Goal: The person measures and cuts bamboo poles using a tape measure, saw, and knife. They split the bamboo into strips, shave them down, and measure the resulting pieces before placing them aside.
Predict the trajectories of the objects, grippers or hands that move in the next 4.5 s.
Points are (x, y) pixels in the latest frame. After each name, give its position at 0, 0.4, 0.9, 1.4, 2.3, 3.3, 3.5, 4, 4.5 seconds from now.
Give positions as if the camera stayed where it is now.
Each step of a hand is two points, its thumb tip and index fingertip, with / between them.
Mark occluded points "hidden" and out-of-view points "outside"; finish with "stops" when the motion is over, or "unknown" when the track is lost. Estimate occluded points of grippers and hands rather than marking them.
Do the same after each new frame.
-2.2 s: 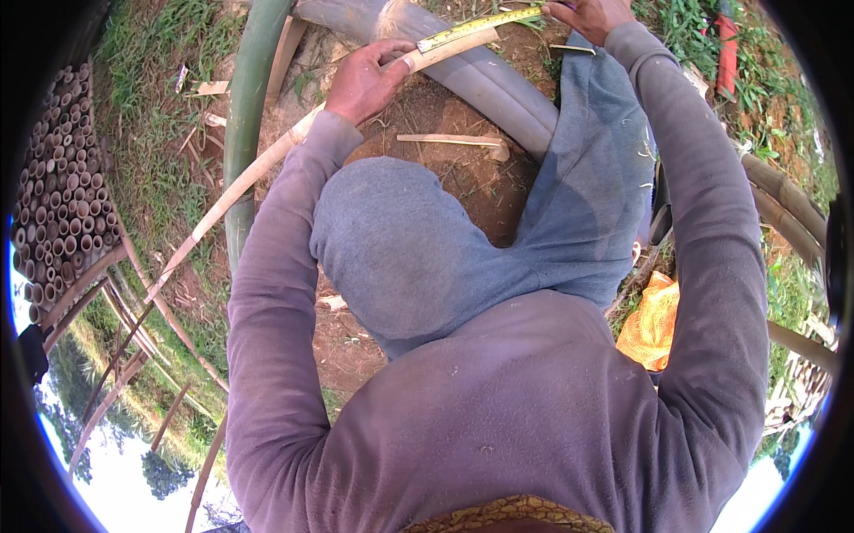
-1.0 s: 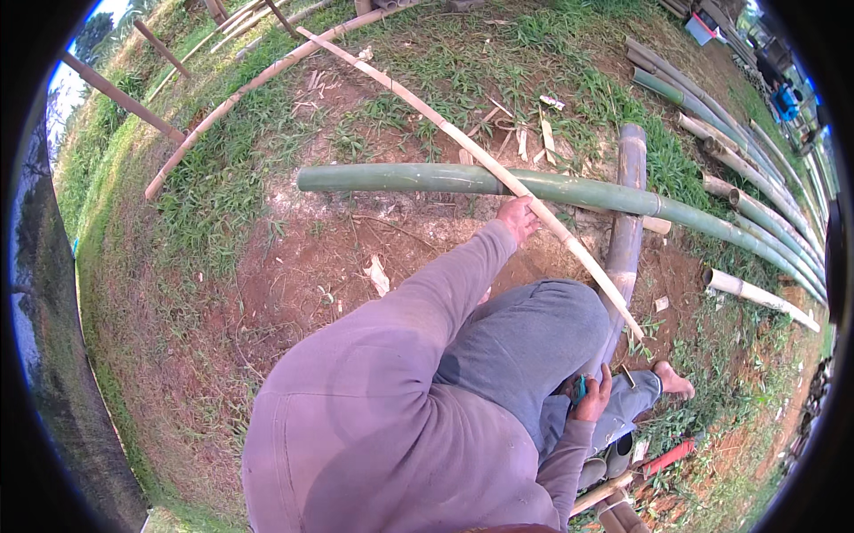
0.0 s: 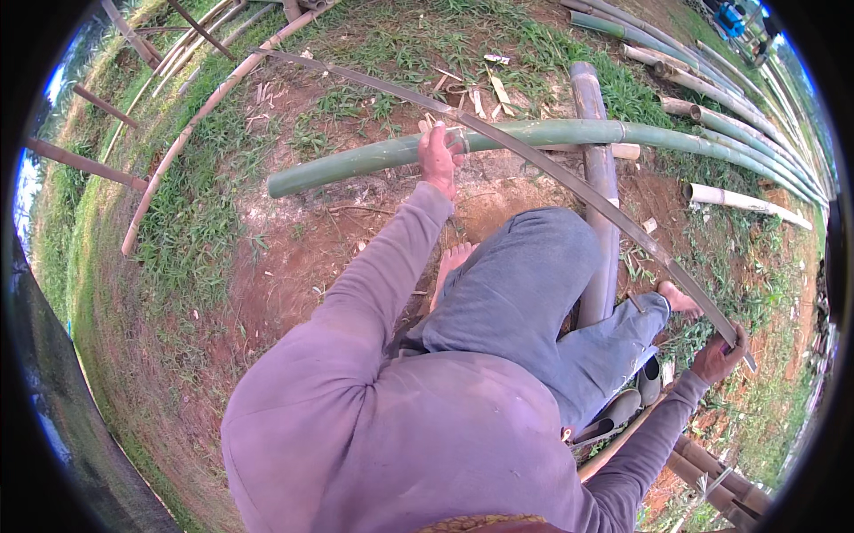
long split bamboo strip: (478, 125) (526, 108) (612, 162) (590, 178) (587, 169) (660, 264) (658, 268) (627, 286) (610, 267)
blue tape measure: (691, 329) (704, 362) (650, 258) (637, 193) (488, 443) hidden hidden hidden hidden
wooden-handled machete: hidden hidden (654, 446) (654, 446) (548, 441) (719, 296) (714, 278) (676, 281) (684, 274)
left hand: (448, 125)/(446, 127) (510, 97)/(516, 95) (586, 154)/(586, 155) (541, 186)/(543, 169) (570, 172)/(557, 177) (652, 265)/(636, 275) (641, 273)/(625, 285) (611, 291)/(591, 301) (596, 278)/(580, 288)
right hand: (726, 328)/(738, 324) (708, 352)/(716, 357) (675, 245)/(665, 232) (661, 188)/(646, 194) (504, 454)/(511, 464) (690, 359)/(711, 348) (692, 326)/(713, 324) (684, 324)/(697, 333) (672, 311)/(689, 315)

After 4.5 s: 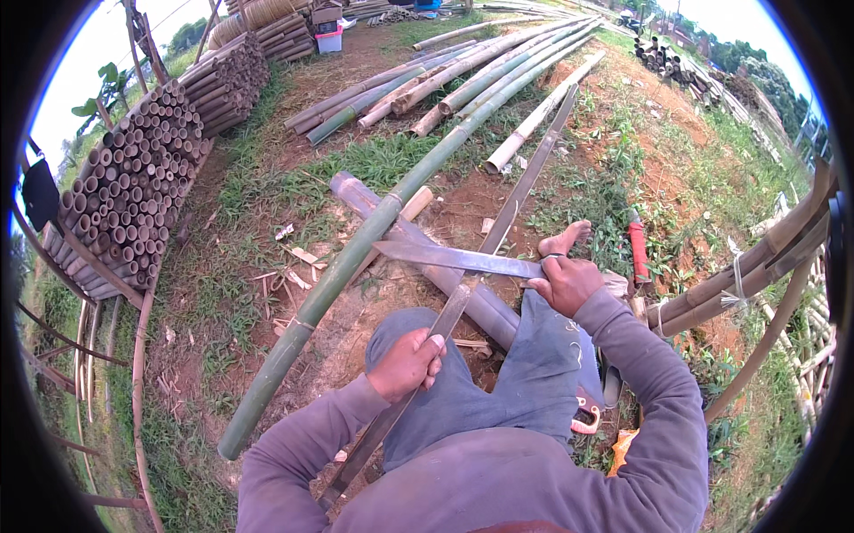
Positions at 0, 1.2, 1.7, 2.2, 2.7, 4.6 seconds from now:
long split bamboo strip: (446, 320) (285, 160) (265, 169) (243, 179) (220, 191) hidden
wooden-handled machete: (494, 264) (615, 232) (571, 277) (531, 289) (489, 259) (499, 242)
left hand: (442, 338)/(442, 355) (277, 193)/(273, 217) unknown
right hand: (537, 278)/(558, 259) (617, 254)/(596, 274) (573, 302)/(570, 292) (507, 331)/(512, 295) (447, 308)/(448, 283) (493, 285)/(492, 287)

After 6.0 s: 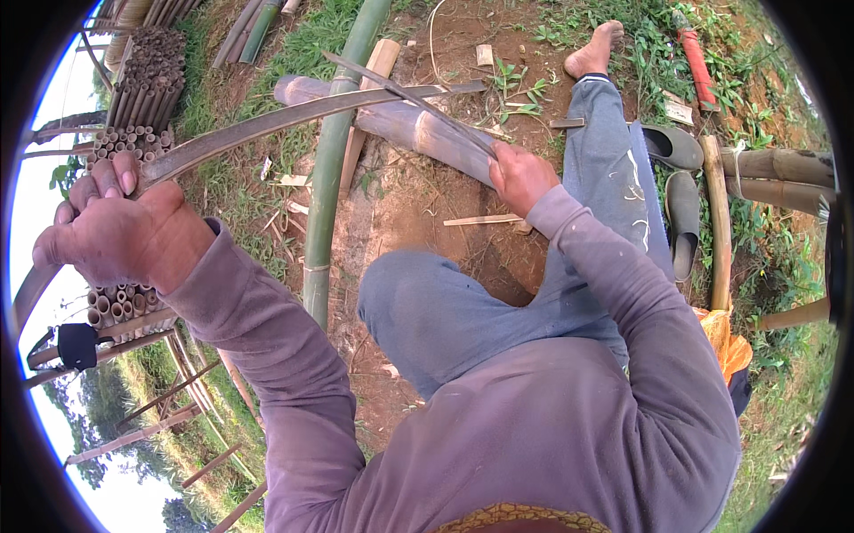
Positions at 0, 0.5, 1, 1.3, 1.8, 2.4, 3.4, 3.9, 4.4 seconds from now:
long split bamboo strip: (167, 165) (173, 167) (175, 163) (176, 169) (177, 170) (182, 169) (177, 180) stops
wooden-handled machete: (447, 120) (505, 121) (490, 110) (509, 113) (516, 111) (491, 104) (501, 106) (507, 106) (508, 107)
left hand: (44, 275)/(78, 203) (46, 270)/(79, 202) (47, 270)/(77, 209) (52, 262)/(81, 213) (58, 284)/(79, 214) (64, 307)/(81, 243) (62, 312)/(76, 244) (60, 313)/(76, 242) (64, 304)/(81, 239)
right hand: (495, 158)/(501, 152) (526, 158)/(533, 159) (519, 139)/(526, 140) (528, 139)/(535, 141) (534, 139)/(542, 142) (524, 130)/(528, 131) stops

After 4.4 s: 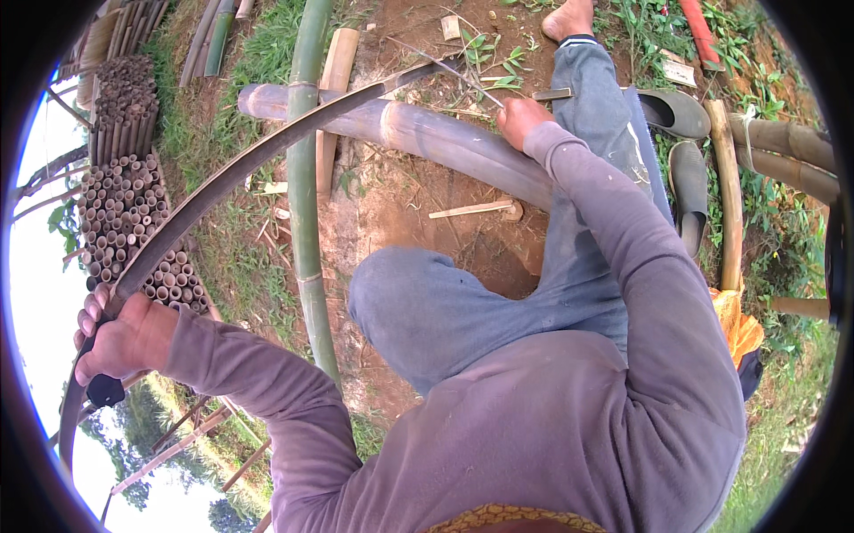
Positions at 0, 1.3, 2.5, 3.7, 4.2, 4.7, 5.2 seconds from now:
long split bamboo strip: (149, 253) (153, 248) (152, 257) (102, 361) (108, 373) (133, 399) (164, 412)
wooden-handled machete: (478, 88) (480, 94) (475, 95) (360, 159) (263, 246) (252, 320) (267, 298)
left hand: (87, 392)/(83, 335) (84, 319)/(93, 311) (100, 384)/(96, 334) (109, 332)/(112, 315) (123, 337)/(125, 321) (153, 352)/(154, 335) (179, 380)/(176, 352)
right hand: (498, 114)/(505, 115) (503, 120)/(507, 120) (488, 105)/(480, 101) (389, 185)/(375, 143) (289, 278)/(264, 219) (258, 349)/(236, 286) (279, 332)/(266, 265)

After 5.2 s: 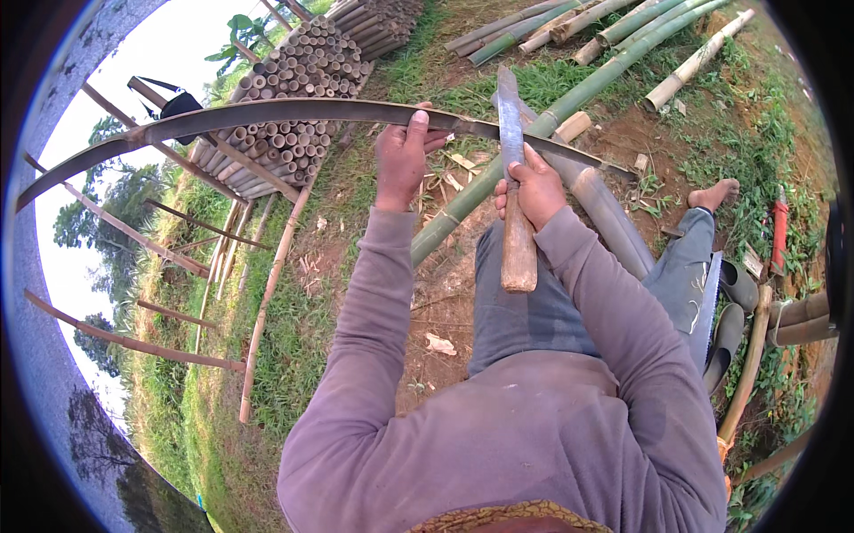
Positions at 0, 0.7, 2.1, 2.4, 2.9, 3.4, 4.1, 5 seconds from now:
long split bamboo strip: (354, 111) (469, 163) (533, 231) (531, 231) (529, 231) (516, 239) (524, 236) (534, 238)
wooden-handled machete: (512, 153) (627, 187) (654, 198) (656, 193) (647, 196) (658, 200) (661, 200) (645, 210)
left hand: (420, 111)/(430, 106) (512, 147)/(521, 159) (494, 248)/(480, 257) (492, 246)/(476, 251) (491, 245)/(474, 254) (481, 250)/(469, 260) (489, 249)/(476, 259) (499, 250)/(484, 259)
right hand: (509, 167)/(520, 145) (626, 208)/(634, 187) (655, 210)/(661, 195) (656, 202)/(661, 187) (649, 208)/(651, 192) (663, 210)/(665, 194) (660, 207)/(665, 192) (644, 220)/(650, 205)

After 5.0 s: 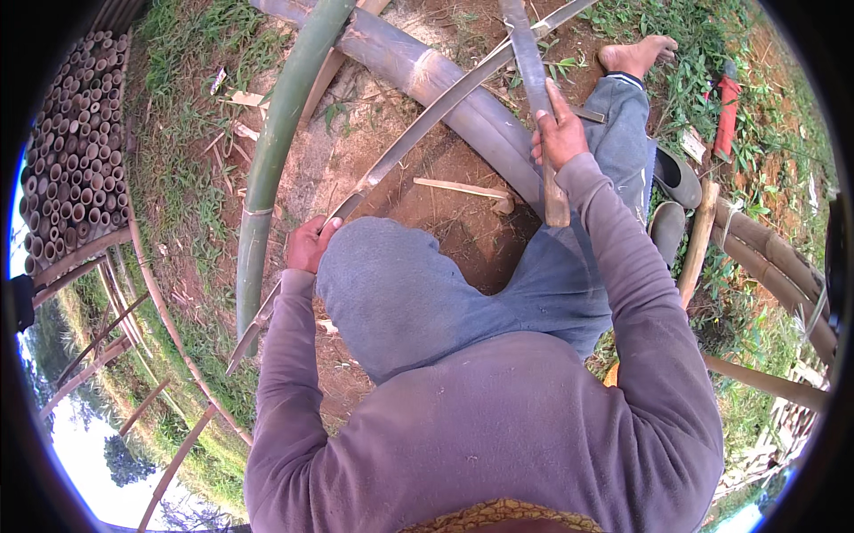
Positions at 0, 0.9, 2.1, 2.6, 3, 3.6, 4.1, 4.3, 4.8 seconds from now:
long split bamboo strip: (375, 175) (387, 152) (372, 166) (361, 167) (349, 150) (345, 159) (341, 163) (328, 163) (331, 160)
wooden-handled machete: (538, 96) (527, 108) (471, 130) (464, 140) (475, 117) (520, 80) (510, 76) (438, 139) (559, 28)
left hand: (337, 220)/(325, 236) (360, 192)/(350, 188) (326, 239)/(321, 238) (318, 239)/(309, 238) (300, 236)/(287, 240) (296, 245)/(285, 241) (288, 266)/(278, 261) (269, 271)/(258, 266) (263, 278)/(250, 272)
right hand: (539, 114)/(544, 85) (537, 139)/(539, 104) (489, 169)/(485, 125) (480, 171)/(474, 127) (509, 138)/(500, 94) (515, 112)/(516, 73) (547, 122)/(531, 84) (511, 160)/(489, 136) (596, 77)/(596, 68)

